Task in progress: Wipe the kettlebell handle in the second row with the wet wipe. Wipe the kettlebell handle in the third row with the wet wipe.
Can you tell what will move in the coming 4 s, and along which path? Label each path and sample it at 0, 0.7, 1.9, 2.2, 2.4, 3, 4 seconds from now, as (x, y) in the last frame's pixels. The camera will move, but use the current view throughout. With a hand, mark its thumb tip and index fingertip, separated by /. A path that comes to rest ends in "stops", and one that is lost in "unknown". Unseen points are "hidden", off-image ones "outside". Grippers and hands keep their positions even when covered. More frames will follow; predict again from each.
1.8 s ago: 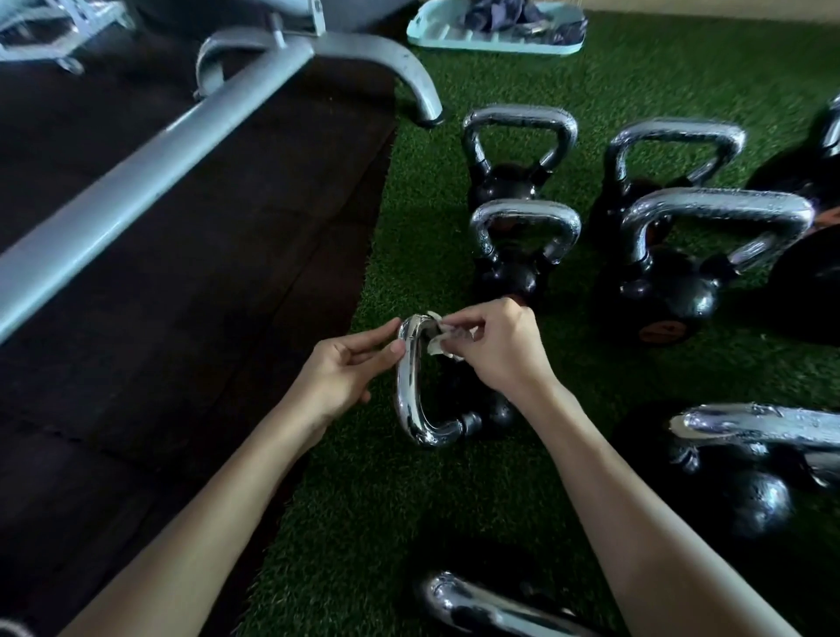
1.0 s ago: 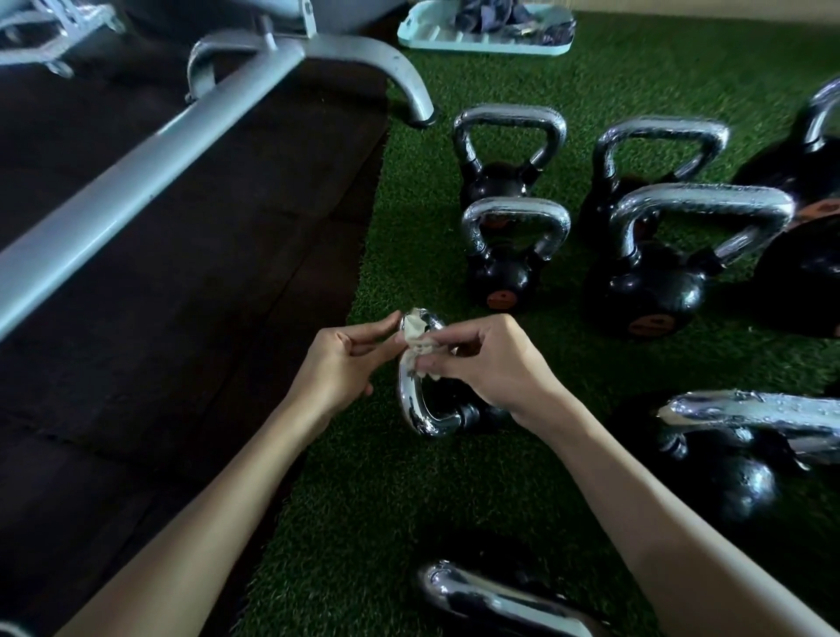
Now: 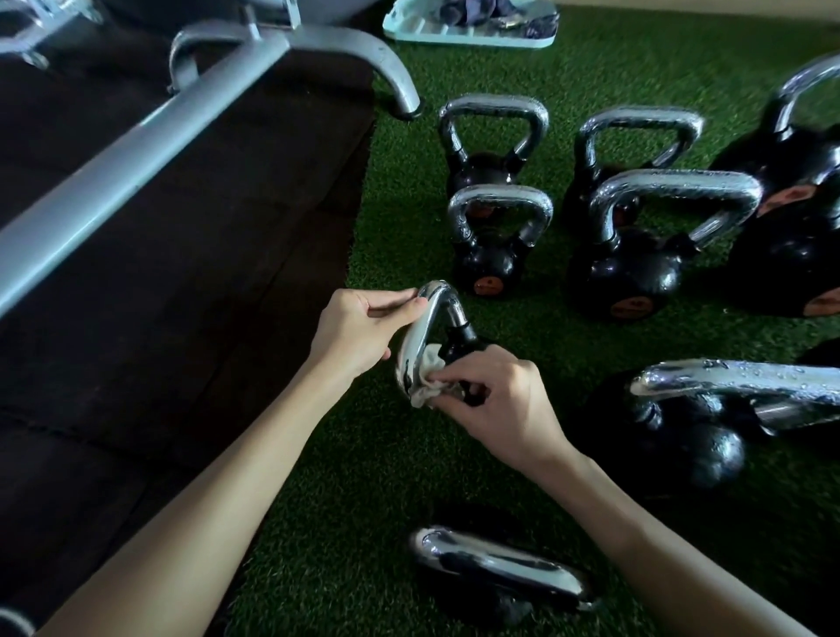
white wet wipe: (428, 376) (429, 379) (453, 313) (459, 319) (489, 301) (587, 298) (541, 171)
small black kettlebell with chrome handle: (451, 352) (447, 351) (448, 355) (450, 353) (463, 356) (487, 387) (487, 387)
left hand: (423, 298)/(417, 289) (431, 296)/(423, 292) (435, 297)/(425, 292) (441, 299)/(430, 286) (451, 337)/(436, 281) (509, 376)/(523, 329) (486, 199)/(481, 185)
right hand: (434, 403)/(434, 377) (440, 376)/(428, 368) (447, 319)/(450, 312) (458, 326)/(465, 321) (494, 301)/(502, 302) (595, 304)/(608, 295) (552, 174)/(555, 165)

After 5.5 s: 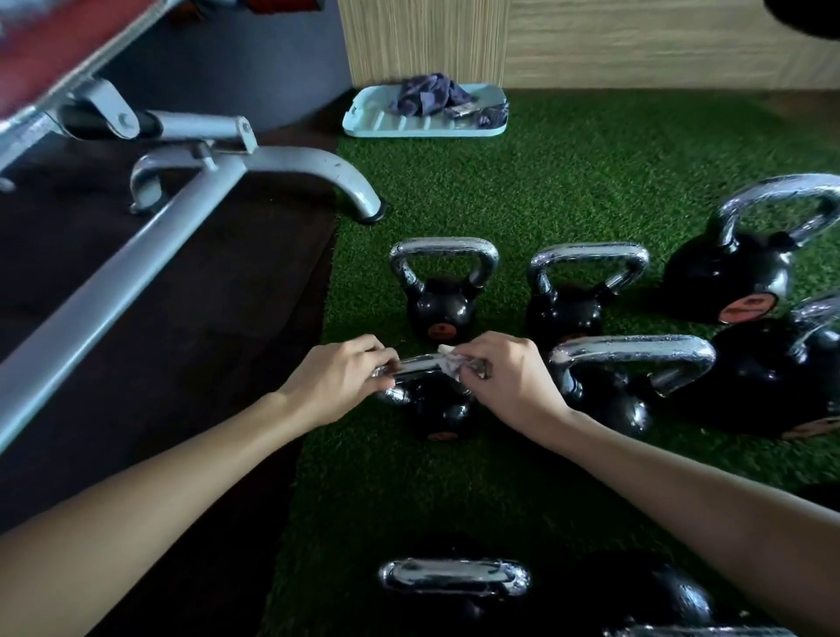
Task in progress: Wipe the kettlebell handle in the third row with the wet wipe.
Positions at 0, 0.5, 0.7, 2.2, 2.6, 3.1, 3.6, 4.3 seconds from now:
white wet wipe: (454, 363) (457, 369) (447, 368) (441, 338) (455, 345) (405, 375) (404, 381) (469, 334)
small black kettlebell with chrome handle: (440, 394) (429, 397) (426, 398) (454, 388) (464, 389) stops
left hand: (395, 378)/(396, 357) (384, 386)/(390, 364) (380, 388)/(384, 364) (441, 359)/(444, 340) (456, 364)/(454, 347) (414, 388)/(414, 371) (415, 385)/(412, 377) (447, 338)/(427, 332)
right hand: (467, 369)/(454, 354) (470, 375)/(465, 360) (456, 381)/(455, 365) (466, 363)/(458, 334) (500, 364)/(488, 345) (491, 363)/(480, 344) (485, 363)/(479, 345) (474, 338)/(474, 328)

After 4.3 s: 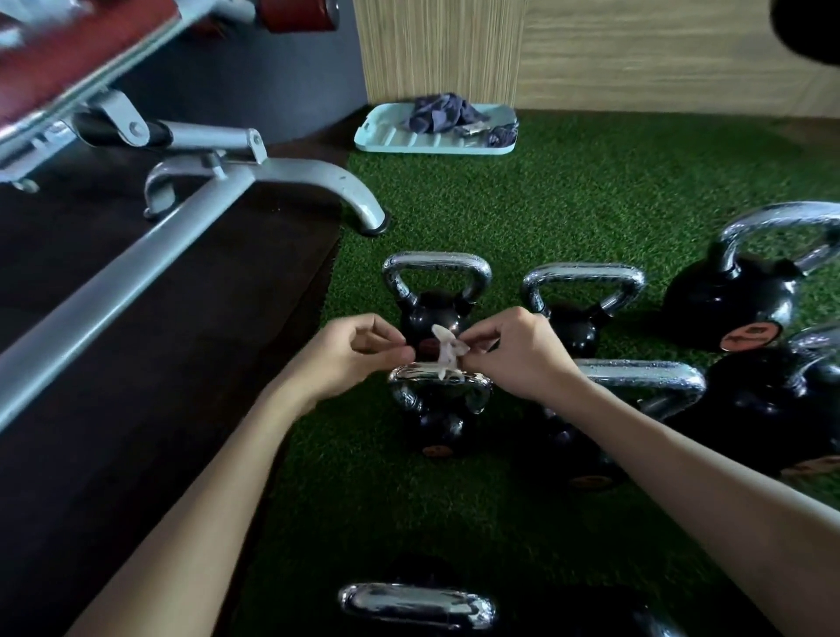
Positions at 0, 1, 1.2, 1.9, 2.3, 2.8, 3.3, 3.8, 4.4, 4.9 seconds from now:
white wet wipe: (448, 351) (460, 365) (446, 371) (410, 346) (405, 362) (392, 414) (400, 417) (448, 428) (483, 393) (484, 388)
small black kettlebell with chrome handle: (440, 408) (424, 402) (412, 399) (399, 396) (405, 397) (403, 390) (412, 386) (430, 388) (425, 408) (428, 409)
left hand: (422, 353)/(405, 347) (396, 390)/(417, 346) (381, 392)/(393, 341) (361, 406)/(374, 350) (383, 407)/(385, 352) (380, 402)/(385, 352) (395, 385)/(400, 341) (420, 401)/(419, 335) (389, 355)/(443, 358) (450, 363)/(387, 335)
right hand: (453, 355)/(454, 344) (474, 371)/(480, 375) (450, 376)/(457, 383) (417, 355)/(413, 344) (409, 382)/(408, 366) (384, 417)/(393, 420) (410, 428)/(408, 421) (456, 438)/(459, 439) (487, 400)/(490, 392) (484, 394)/(486, 392)

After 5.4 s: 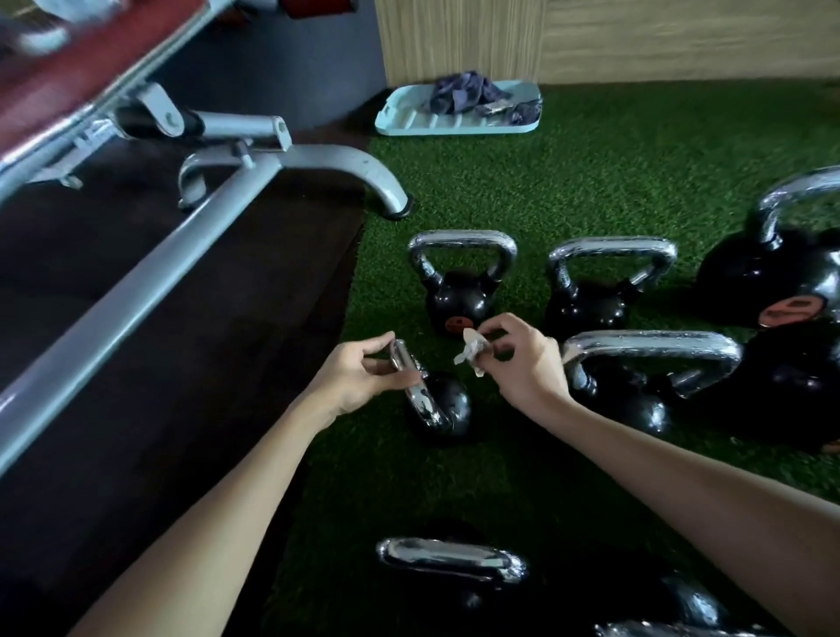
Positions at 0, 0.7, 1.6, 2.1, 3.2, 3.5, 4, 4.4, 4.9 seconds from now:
white wet wipe: (472, 349) (401, 353) (410, 420) (405, 435) (395, 427) (392, 422) (393, 377) (402, 363) (488, 320)
small black kettlebell with chrome handle: (434, 394) (427, 400) (414, 405) (405, 411) (401, 415) (400, 415) (407, 413) (417, 407) (458, 391)
left hand: (422, 379)/(397, 336) (395, 396)/(386, 344) (387, 401)/(379, 348) (377, 410)/(371, 352) (378, 416)/(368, 356) (376, 417)/(369, 356) (385, 409)/(375, 353) (396, 404)/(381, 350) (480, 363)/(461, 317)
right hand: (473, 354)/(478, 334) (403, 357)/(398, 345) (416, 425)/(409, 410) (412, 434)/(396, 424) (392, 426)/(388, 421) (388, 426)/(387, 411) (399, 383)/(392, 378) (405, 364)/(407, 361) (496, 319)/(495, 317)

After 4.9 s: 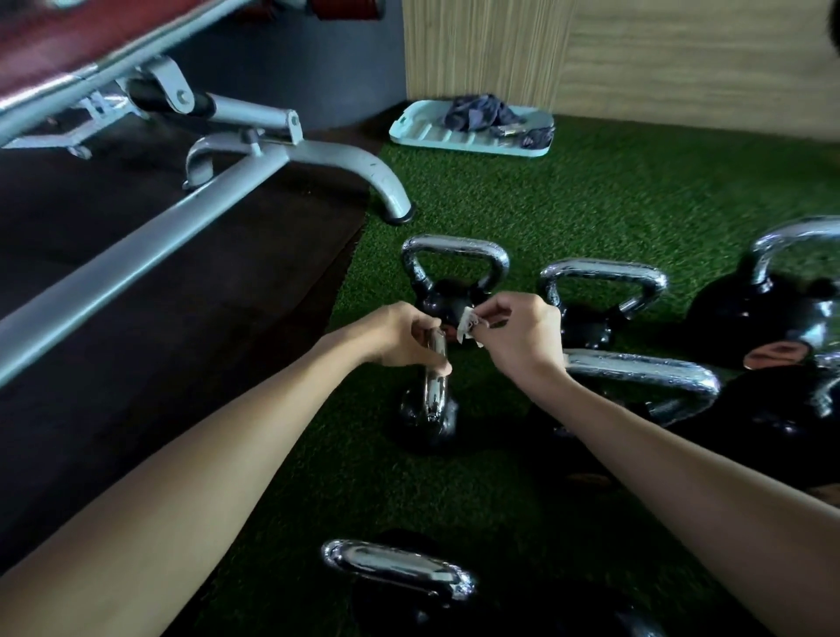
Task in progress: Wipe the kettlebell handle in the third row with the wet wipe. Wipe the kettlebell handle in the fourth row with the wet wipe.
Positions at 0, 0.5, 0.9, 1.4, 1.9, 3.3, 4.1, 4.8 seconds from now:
white wet wipe: (467, 324) (473, 321) (468, 320) (485, 283) (516, 246) (427, 275) (472, 280) (457, 298)
small black kettlebell with chrome handle: (451, 285) (451, 285) (451, 285) (451, 285) (453, 290) (430, 304) (429, 298) (421, 295)
left hand: (454, 367)/(442, 320) (430, 408)/(432, 326) (363, 383)/(442, 351) (399, 324)/(436, 282) (453, 261)/(461, 241) (419, 287)/(423, 261) (405, 287)/(410, 254) (394, 286)/(396, 255)
right hand: (476, 325)/(474, 323) (483, 322)/(480, 316) (476, 319)/(477, 316) (483, 282)/(490, 275) (517, 242)/(520, 236) (440, 278)/(427, 278) (478, 280)/(471, 273) (459, 296)/(461, 289)

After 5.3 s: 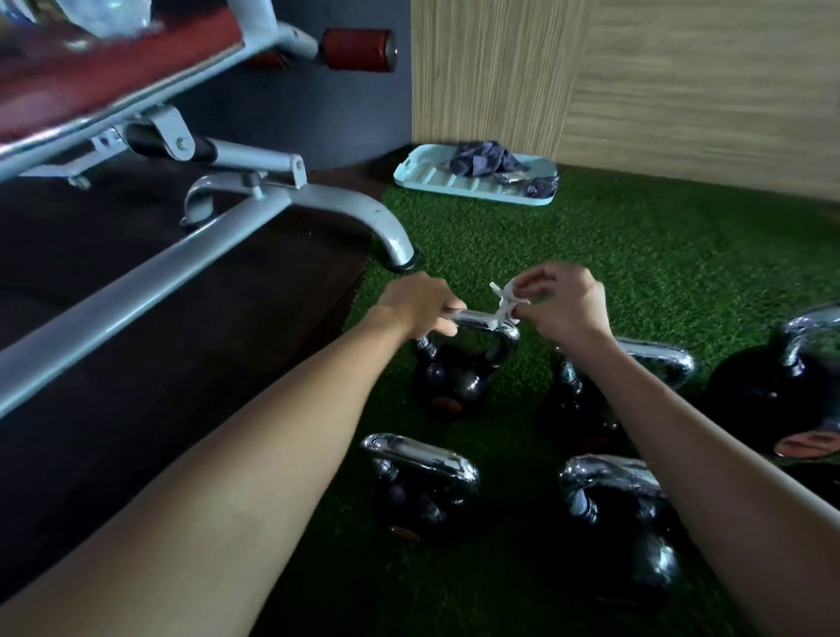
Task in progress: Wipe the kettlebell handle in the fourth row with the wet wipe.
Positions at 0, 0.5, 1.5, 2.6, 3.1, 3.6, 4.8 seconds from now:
white wet wipe: (505, 303) (498, 294) (493, 331) (459, 326) (444, 336) (429, 331) (439, 319)
small black kettlebell with chrome handle: (458, 363) (466, 361) (476, 373) (482, 374) (484, 373) (476, 360) (470, 359)
left hand: (457, 328)/(450, 322) (503, 300)/(502, 298) (488, 322)/(489, 311) (454, 329)/(458, 316) (443, 336)/(445, 334) (428, 337)/(428, 336) (436, 316)/(428, 311)
right hand: (508, 310)/(515, 288) (494, 304)/(503, 286) (491, 355)/(506, 342) (510, 368)/(517, 350) (517, 369)/(526, 350) (479, 345)/(498, 339) (480, 337)/(488, 323)

